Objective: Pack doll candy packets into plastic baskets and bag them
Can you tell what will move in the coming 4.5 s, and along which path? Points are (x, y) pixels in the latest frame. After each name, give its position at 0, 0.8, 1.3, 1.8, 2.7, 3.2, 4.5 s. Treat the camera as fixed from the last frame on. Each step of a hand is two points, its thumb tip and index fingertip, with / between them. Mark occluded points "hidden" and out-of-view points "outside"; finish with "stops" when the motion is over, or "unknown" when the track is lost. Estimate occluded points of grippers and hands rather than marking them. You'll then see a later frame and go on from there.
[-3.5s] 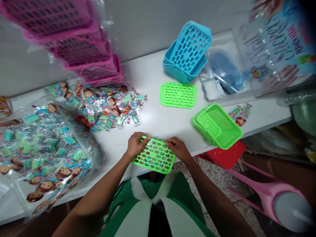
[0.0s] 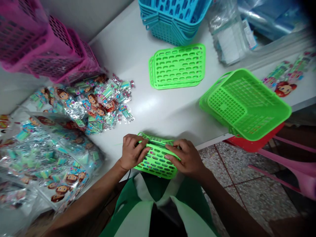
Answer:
left hand: (148, 148)/(149, 141) (149, 145)/(149, 141) (149, 145)/(150, 140) (150, 145)/(147, 137) (148, 144)/(149, 139) (149, 143)/(147, 139) (155, 147)/(145, 131)
right hand: (168, 157)/(165, 146) (168, 151)/(169, 147) (171, 151)/(168, 146) (169, 149)/(165, 144) (164, 145)/(165, 145) (164, 145)/(168, 143) (179, 153)/(174, 144)

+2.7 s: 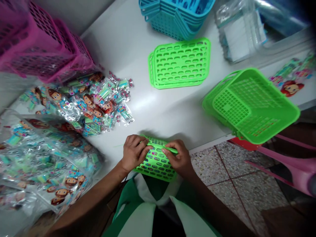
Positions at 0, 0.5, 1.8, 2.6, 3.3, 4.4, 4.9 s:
left hand: (150, 148)/(150, 142) (150, 147)/(149, 142) (157, 151)/(147, 135) (166, 155)/(163, 141) (160, 154)/(162, 139) stops
right hand: (166, 149)/(168, 148) (166, 148)/(170, 147) (182, 157)/(177, 148) (177, 145)/(173, 139) (167, 138)/(162, 133) (165, 153)/(164, 149) (166, 151)/(164, 143)

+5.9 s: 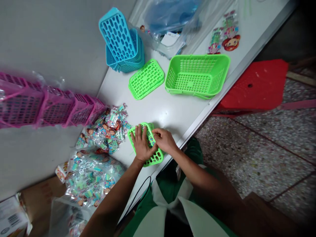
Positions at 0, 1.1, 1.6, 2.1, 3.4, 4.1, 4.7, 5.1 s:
left hand: (157, 142)/(146, 127) (151, 139)/(146, 127) (151, 138)/(148, 127) (151, 136)/(147, 125) (150, 136)/(146, 125) (151, 135)/(146, 125) stops
right hand: (155, 134)/(150, 132) (149, 132)/(150, 138) (152, 134)/(153, 132) (152, 134)/(150, 129) (152, 128)/(153, 128) (154, 137)/(154, 137) (154, 136)/(154, 134) (159, 142)/(155, 136)

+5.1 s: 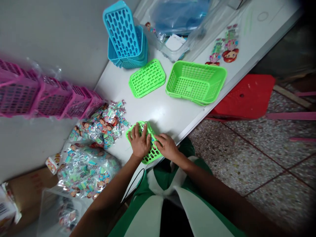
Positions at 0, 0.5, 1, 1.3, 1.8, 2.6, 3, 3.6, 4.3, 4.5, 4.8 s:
green slotted basket lid: (145, 143) (144, 143) (140, 145) (138, 142) (138, 142) (138, 141) (141, 147) stops
clear plastic bag: hidden hidden hidden hidden (169, 13) outside (60, 85) (106, 177) (57, 229) (57, 226) (72, 217)
left hand: (150, 135)/(146, 124) (148, 135)/(145, 125) (142, 136)/(133, 127) (139, 137)/(132, 128) unknown
right hand: (156, 141)/(153, 136) (153, 139)/(149, 133) (152, 92)/(147, 91) (178, 9)/(184, 4) (175, 20)/(178, 21) outside (81, 58)/(98, 63) (122, 163)/(113, 162) (48, 222)/(37, 184) (55, 219)/(52, 194) (40, 222)/(46, 192)

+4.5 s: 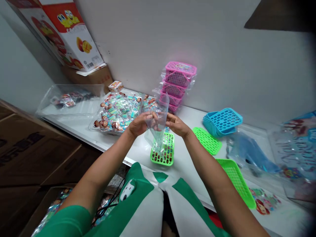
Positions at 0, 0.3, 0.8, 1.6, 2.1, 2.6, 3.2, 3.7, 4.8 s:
clear plastic bag: (158, 122) (161, 129) (161, 129) (162, 131) (164, 132) (163, 133) (160, 132) (153, 136) (156, 135)
left hand: (153, 114)/(156, 120) (159, 119)/(163, 121) (151, 118)/(150, 118) (166, 132)/(168, 120) (165, 132)/(166, 125) (160, 124)/(153, 117) (150, 131)/(152, 124) (142, 133)/(145, 129) (148, 141)/(148, 140)
right hand: (167, 122)/(159, 112) (171, 119)/(162, 109) (179, 121)/(179, 122) (167, 127)/(169, 128) (171, 129)/(175, 131) (166, 129)/(173, 130) (170, 123)/(171, 124) (154, 133)/(156, 132) (167, 134)/(165, 134)

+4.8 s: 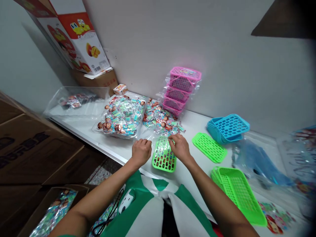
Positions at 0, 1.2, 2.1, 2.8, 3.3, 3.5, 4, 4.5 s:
green slotted basket lid: (164, 155) (166, 153) (175, 157) (173, 163) (174, 162) (178, 167) stops
green basket with candy packets: (164, 157) (166, 156) (174, 159) (173, 164) (176, 153) (176, 154) (175, 159) (175, 159)
clear plastic bag: (159, 140) (142, 151) stops
left hand: (150, 145)/(151, 144) (136, 158)/(135, 156) (161, 151)/(156, 152) (167, 148)/(166, 143) (166, 148)/(168, 147) (165, 153)/(167, 155) (165, 159)/(166, 160) (165, 158)/(167, 159)
right hand: (170, 139)/(168, 139) (173, 152)/(177, 154) (178, 147)/(176, 147) (176, 151)/(174, 147) (184, 149)/(178, 149) (186, 149)/(180, 147) (172, 163)/(166, 155) (171, 159)/(167, 152)

